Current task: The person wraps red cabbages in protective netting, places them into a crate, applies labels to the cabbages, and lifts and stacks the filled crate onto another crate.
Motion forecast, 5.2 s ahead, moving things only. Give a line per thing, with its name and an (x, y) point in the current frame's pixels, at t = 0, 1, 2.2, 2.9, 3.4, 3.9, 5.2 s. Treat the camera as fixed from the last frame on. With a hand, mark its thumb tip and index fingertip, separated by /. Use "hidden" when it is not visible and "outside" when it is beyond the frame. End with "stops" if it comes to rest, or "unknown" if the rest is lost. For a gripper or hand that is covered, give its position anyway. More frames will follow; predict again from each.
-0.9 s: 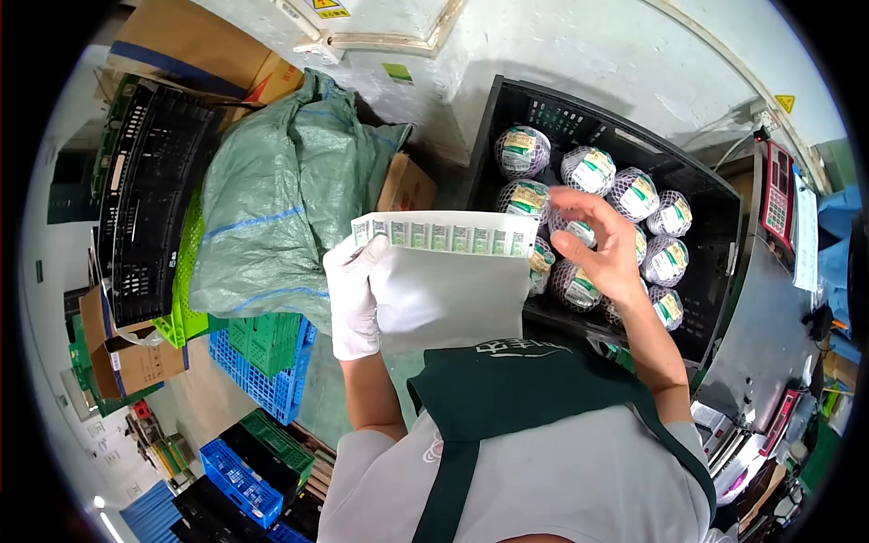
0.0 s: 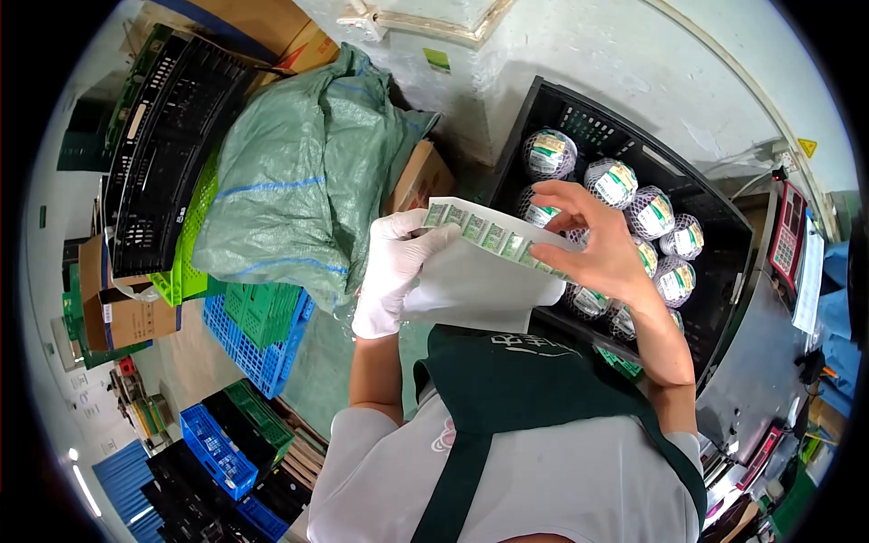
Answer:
white sheet of green labels: (482, 266) (485, 265) (595, 235) (754, 342) (758, 342) hidden hidden
black plastic crate of netted red cabbages: (615, 233) (615, 233) (615, 233) (615, 233) (613, 240) (610, 233) (336, 490)
left hand: (455, 231)/(455, 219) (471, 233)/(470, 233) (474, 199)/(471, 167) (516, 181)/(502, 168) (531, 164)/(522, 166) (510, 176)/(502, 190) outside
right hand: (541, 251)/(541, 189) (515, 241)/(512, 189) (678, 207)/(681, 201) (742, 361)/(747, 376) (722, 293)/(726, 305) (730, 285)/(730, 304) (278, 465)/(288, 473)

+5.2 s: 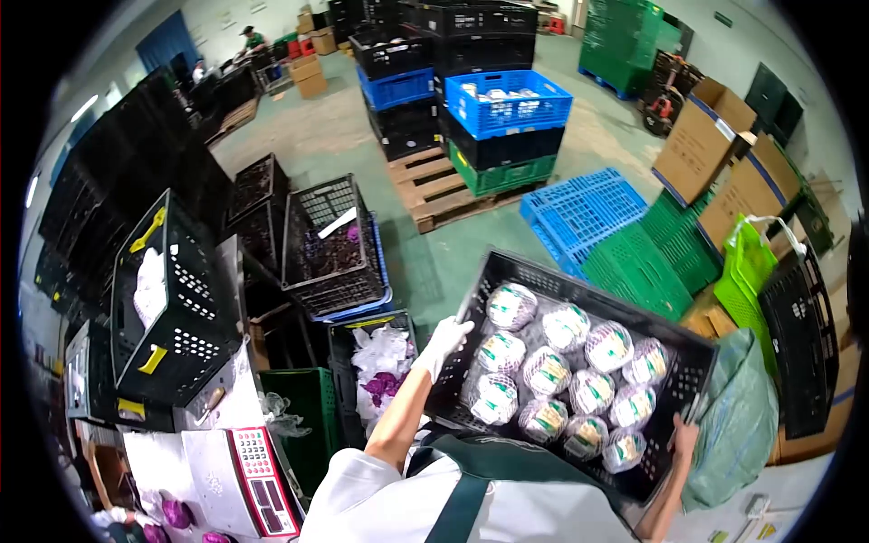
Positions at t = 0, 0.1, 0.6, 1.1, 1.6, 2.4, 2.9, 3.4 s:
black plastic crate of netted red cabbages: (568, 377) (551, 355) (478, 249) (458, 185) (467, 101) (508, 75) stops
left hand: (473, 324)/(467, 329) (445, 316)/(439, 321) (382, 262)/(380, 270) (373, 190)/(372, 197) (389, 77)/(394, 88) (462, 53)/(463, 56) stops
right hand: (676, 415)/(677, 430) (669, 374)/(672, 388) (570, 212)/(580, 220) (539, 146)/(549, 154) (537, 74)/(544, 79) (551, 54)/(558, 58) (553, 49)/(555, 47) (542, 148)/(543, 152)

